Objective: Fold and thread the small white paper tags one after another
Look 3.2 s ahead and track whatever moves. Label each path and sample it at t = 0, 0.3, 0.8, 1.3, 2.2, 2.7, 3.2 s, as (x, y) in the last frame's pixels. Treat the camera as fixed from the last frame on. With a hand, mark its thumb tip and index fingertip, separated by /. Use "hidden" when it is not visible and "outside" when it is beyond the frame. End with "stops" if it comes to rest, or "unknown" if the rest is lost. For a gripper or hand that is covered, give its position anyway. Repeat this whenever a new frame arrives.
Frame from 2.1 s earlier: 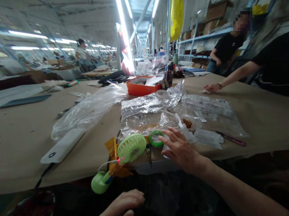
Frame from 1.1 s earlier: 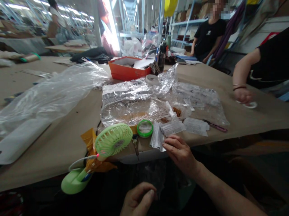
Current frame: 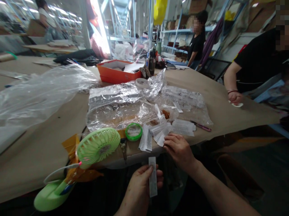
white paper tag: (153, 176) (156, 177) (159, 182) (154, 174) (156, 179) (155, 177) (154, 175)
white paper tag: (160, 140) (160, 140) (156, 160) hidden hidden hidden hidden
left hand: (157, 167)/(157, 167) (159, 166)/(160, 167) (161, 164)/(162, 164) (155, 164)/(157, 166) (161, 170)/(159, 170) unknown
right hand: (165, 146)/(163, 144) (165, 145)/(161, 140) (164, 171)/(160, 172) (160, 184)/(155, 185) (183, 141)/(181, 134) (187, 138)/(184, 139) (156, 183)/(153, 187)

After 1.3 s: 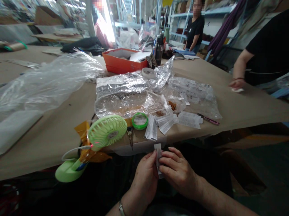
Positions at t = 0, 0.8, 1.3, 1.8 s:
left hand: (160, 151)/(161, 153) (165, 158)/(163, 158) unknown
right hand: (164, 169)/(159, 170) (188, 133)/(186, 125) (193, 130)/(189, 131) (160, 168)/(157, 171)

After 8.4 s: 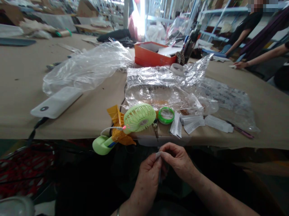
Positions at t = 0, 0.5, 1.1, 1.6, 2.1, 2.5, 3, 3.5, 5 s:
white paper tag: (159, 162) (158, 148) (158, 146) (158, 146) hidden hidden hidden hidden hidden
white paper tag: hidden hidden hidden hidden hidden (181, 124) (180, 127) (182, 152) (178, 159)
left hand: (163, 157)/(167, 166) (156, 148)/(160, 148) (155, 144)/(158, 146) (154, 143)/(158, 146) (154, 153)/(155, 149) (157, 157)/(158, 156) (172, 159)/(173, 162) (188, 145)/(187, 146) (187, 154)/(184, 155)
right hand: (161, 154)/(161, 157) (161, 147)/(161, 150) (161, 144)/(160, 147) (160, 142)/(160, 146) (174, 129)/(169, 125) (183, 126)/(183, 126) (186, 137)/(181, 135) (190, 160)/(185, 156) (204, 150)/(201, 137)

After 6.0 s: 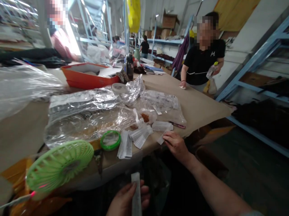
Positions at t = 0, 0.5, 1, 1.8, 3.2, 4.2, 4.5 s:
white paper tag: (136, 193) (131, 194) (129, 199) outside outside (102, 192) (103, 190)
white paper tag: (161, 139) (132, 207) hidden hidden hidden hidden hidden
left hand: (142, 183)/(142, 183) (135, 183)/(137, 182) (134, 184)/(136, 183) (127, 195)/(132, 203) (115, 201)/(123, 205) (98, 190)/(105, 190) (99, 188)/(105, 188)
right hand: (165, 141)/(162, 138) (135, 196)/(130, 201) (133, 201)/(129, 204) (124, 201)/(116, 192) (117, 193)/(121, 194) (108, 182)/(107, 187) (108, 180)/(107, 185)

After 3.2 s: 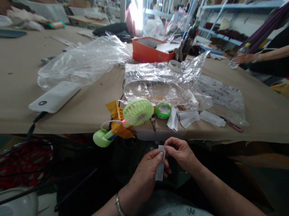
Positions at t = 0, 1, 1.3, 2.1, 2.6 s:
white paper tag: (160, 163) (155, 141) (155, 140) hidden hidden
white paper tag: hidden hidden hidden (176, 122) (180, 128)
left hand: (165, 152)/(168, 158) (153, 139)/(157, 141) (153, 137)/(156, 140) (154, 145)/(155, 141) (173, 145)/(174, 149)
right hand: (165, 148)/(166, 150) (160, 137)/(159, 140) (159, 136)/(158, 139) (179, 134)/(176, 125) (184, 136)/(180, 135)

